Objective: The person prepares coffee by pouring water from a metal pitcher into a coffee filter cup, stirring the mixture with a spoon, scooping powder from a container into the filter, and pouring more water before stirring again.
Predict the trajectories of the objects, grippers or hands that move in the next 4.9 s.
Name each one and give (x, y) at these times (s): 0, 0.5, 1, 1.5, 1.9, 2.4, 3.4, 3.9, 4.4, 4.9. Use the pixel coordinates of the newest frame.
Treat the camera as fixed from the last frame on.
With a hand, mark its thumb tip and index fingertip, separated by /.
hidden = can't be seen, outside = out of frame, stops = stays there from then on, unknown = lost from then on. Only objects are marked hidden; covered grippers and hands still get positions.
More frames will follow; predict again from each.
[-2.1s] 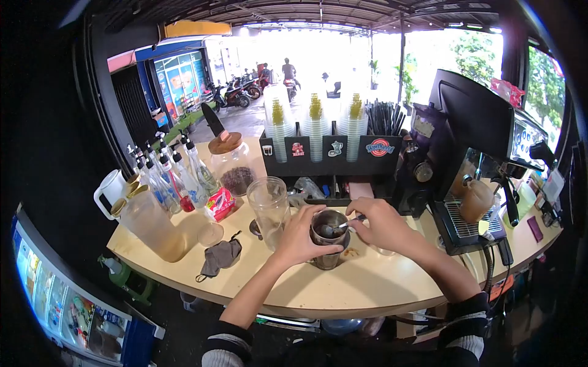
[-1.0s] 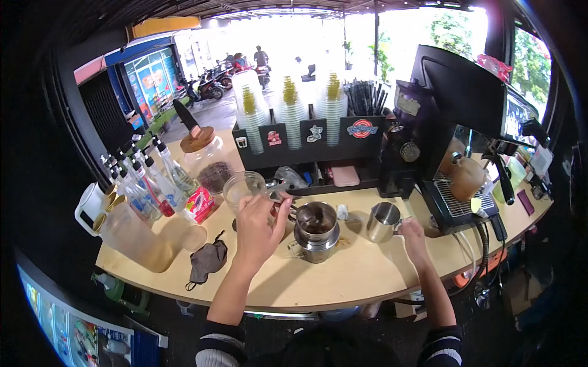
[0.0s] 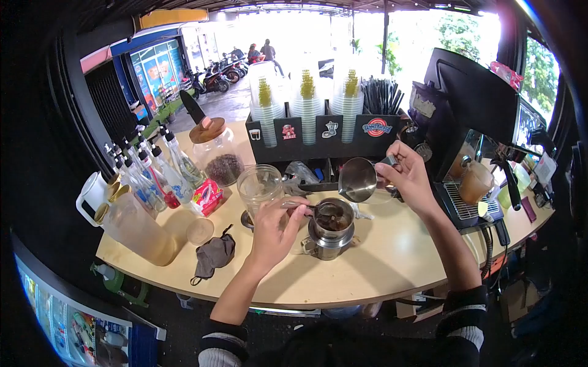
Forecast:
metal spoon: (306, 206) (307, 207) (306, 207) (289, 200) (286, 205) (285, 208) (309, 209) (305, 207) (326, 211) (345, 221)
steel pitcher: (362, 180) (353, 184) (360, 191) (362, 189) (346, 190) (354, 187) (372, 216) (400, 229) (408, 234) (408, 234)
left hand: (301, 207)/(304, 206) (304, 207)/(307, 206) (300, 210)/(303, 207) (279, 202)/(283, 199) (276, 207)/(280, 203) (274, 211)/(278, 207) (302, 212)/(304, 209) (296, 210)/(300, 205) (322, 216)/(326, 211) (337, 241)/(322, 196)
right hand: (375, 165)/(389, 164) (364, 172)/(382, 169) (369, 175)/(386, 172) (374, 170)/(392, 167) (362, 172)/(379, 170) (372, 170)/(386, 166) (379, 183)/(394, 180) (416, 215)/(421, 221) (404, 218)/(407, 207) (353, 225)/(352, 217)

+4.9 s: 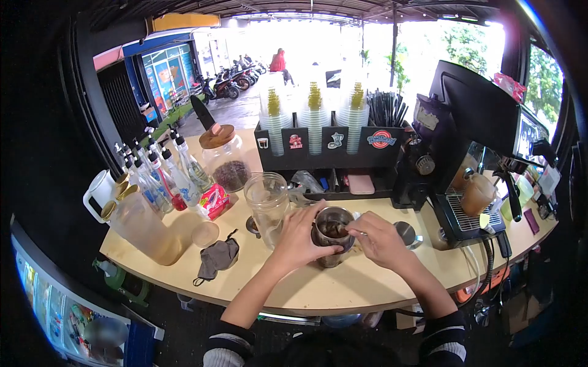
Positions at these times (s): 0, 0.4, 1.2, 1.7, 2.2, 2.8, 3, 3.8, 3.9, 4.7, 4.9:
metal spoon: (345, 228) (346, 223) (342, 222) (344, 222) (347, 218) (348, 218) (349, 219) (354, 210) (350, 215) (343, 209) (342, 208)
steel coffee filter cup: (333, 228) (333, 229) (333, 228) (331, 219) (336, 210) (336, 208) (336, 208) (336, 210) stops
left hand: (337, 249)/(325, 204) (337, 250)/(325, 211) (341, 247)/(325, 209) (339, 237)/(321, 198) (341, 232)/(322, 190) (340, 230)/(323, 191) (339, 230)/(322, 191) (329, 231)/(336, 195) stops
right hand: (353, 233)/(353, 225) (353, 226)/(353, 222) (351, 221)/(351, 216) (354, 222)/(351, 215) (353, 227)/(351, 218) (356, 223)/(352, 215) (354, 228)/(352, 219) (357, 212)/(354, 209) (350, 220)/(346, 217) (336, 211)/(341, 207) (333, 214)/(338, 210)

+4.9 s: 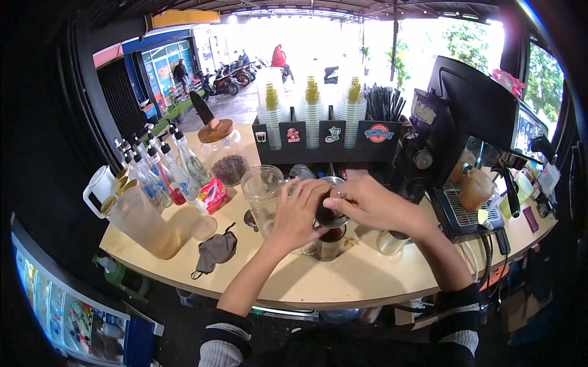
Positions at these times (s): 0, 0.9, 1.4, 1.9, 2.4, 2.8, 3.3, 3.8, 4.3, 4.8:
metal spoon: (336, 198) (377, 199) (364, 247) (357, 252) stops
steel pitcher: (392, 240) (392, 240) (392, 240) (392, 240) (392, 240) (393, 216) (366, 197) (361, 188) (351, 180) (362, 175)
left hand: (327, 224)/(330, 189) (331, 220)/(319, 179) (337, 216)/(320, 178) (335, 224)/(319, 185) (327, 233)/(318, 193) (326, 231)/(326, 192) (330, 231)/(329, 191) (332, 232)/(322, 196) (339, 231)/(318, 195) (338, 229)/(316, 195)
right hand: (328, 205)/(333, 201) (403, 204)/(393, 207) (376, 256)/(370, 252) (371, 264)/(364, 257) (413, 233)/(411, 238) (412, 213)/(417, 218) (379, 193)/(390, 192) (369, 181)/(383, 179) (356, 171)/(373, 169) (373, 164)/(387, 165)

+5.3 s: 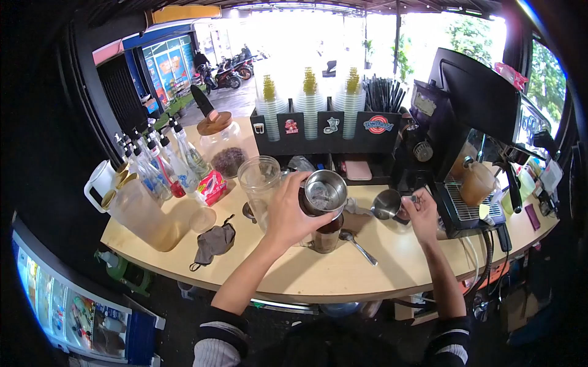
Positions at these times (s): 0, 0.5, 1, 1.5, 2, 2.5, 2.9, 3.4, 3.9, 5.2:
steel pitcher: (391, 207) (395, 223) (389, 224) (383, 228) stops
steel coffee filter cup: (323, 194) (320, 197) (321, 206) (325, 207) (325, 212) stops
clear jar of brown powder: (261, 189) (261, 189) (261, 189) (261, 189) (261, 189) (267, 192) (252, 220) (261, 225) (264, 226) (263, 206)
white plastic spoon: hidden hidden hidden hidden hidden hidden (223, 231) hidden hidden (250, 215)
left hand: (332, 213)/(311, 175) (329, 214)/(306, 178) (332, 221)/(310, 190) (332, 224)/(301, 180) (269, 212)/(225, 181) (278, 228)/(256, 194) (267, 225)/(231, 198) (271, 231)/(235, 204) (275, 234)/(238, 203) (267, 227)/(235, 196)
right hand: (402, 198)/(411, 202) (412, 213)/(416, 220) (408, 217)/(406, 225) (409, 217)/(407, 223) (428, 214)/(428, 212) (328, 226)/(334, 213) (235, 230)/(231, 221) (262, 217)/(260, 207) (266, 211)/(259, 204) (261, 213)/(258, 212)

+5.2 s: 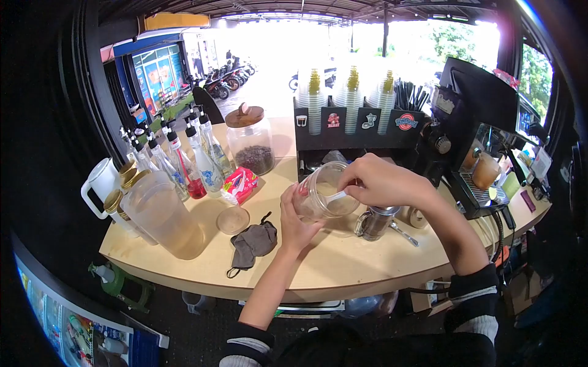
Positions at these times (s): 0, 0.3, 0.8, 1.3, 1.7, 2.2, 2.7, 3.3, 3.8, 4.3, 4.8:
clear jar of brown powder: (324, 194) (324, 193) (322, 189) (322, 192) (316, 186) stops
white plastic spoon: (338, 195) (340, 192) (342, 188) (354, 172) (403, 160) (422, 175) (414, 172) (414, 172) (411, 174) (415, 177) (419, 180)
left hand: (325, 217)/(296, 184) (324, 217)/(295, 184) (322, 217)/(293, 183) (325, 217)/(294, 185) (334, 218)/(305, 191) stops
right hand: (355, 190)/(344, 191) (356, 188)/(348, 186) (357, 186)/(351, 183) (372, 171)/(365, 169) (416, 165)/(409, 161) (434, 182)/(427, 174) (427, 180)/(420, 170) (426, 180)/(419, 169) (424, 182)/(417, 171) (428, 187)/(420, 175) (431, 192)/(424, 180)

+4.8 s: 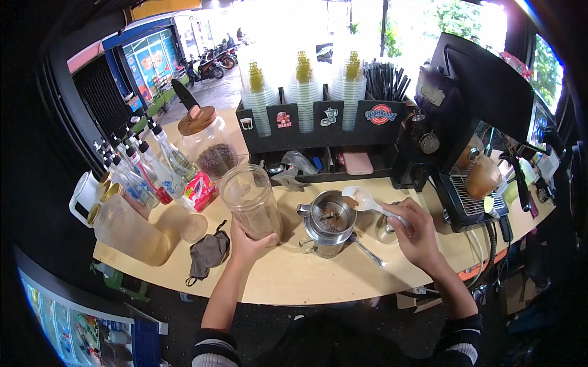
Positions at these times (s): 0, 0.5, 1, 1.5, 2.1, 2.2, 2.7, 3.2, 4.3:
steel pitcher: (388, 228) (388, 228) (388, 228) (388, 228) (388, 228) (388, 228) (388, 228) (394, 223) (371, 188)
white plastic spoon: (375, 206) (368, 207) (366, 199) (264, 182) hidden hidden hidden hidden hidden
left hand: (276, 235)/(249, 205) (276, 235)/(249, 207) (276, 235)/(248, 206) (274, 239)/(245, 206) (259, 235)/(224, 204) (245, 226)/(212, 213) (337, 242)/(302, 192) (335, 239)/(310, 194) (326, 243)/(316, 209)
right hand: (391, 221)/(382, 206) (382, 222)/(373, 206) (382, 212)/(373, 196) (281, 176)/(276, 171) (388, 188)/(386, 177) (409, 202)/(409, 192) (418, 218)/(413, 217) (414, 221)/(413, 226) (387, 173)/(399, 171)

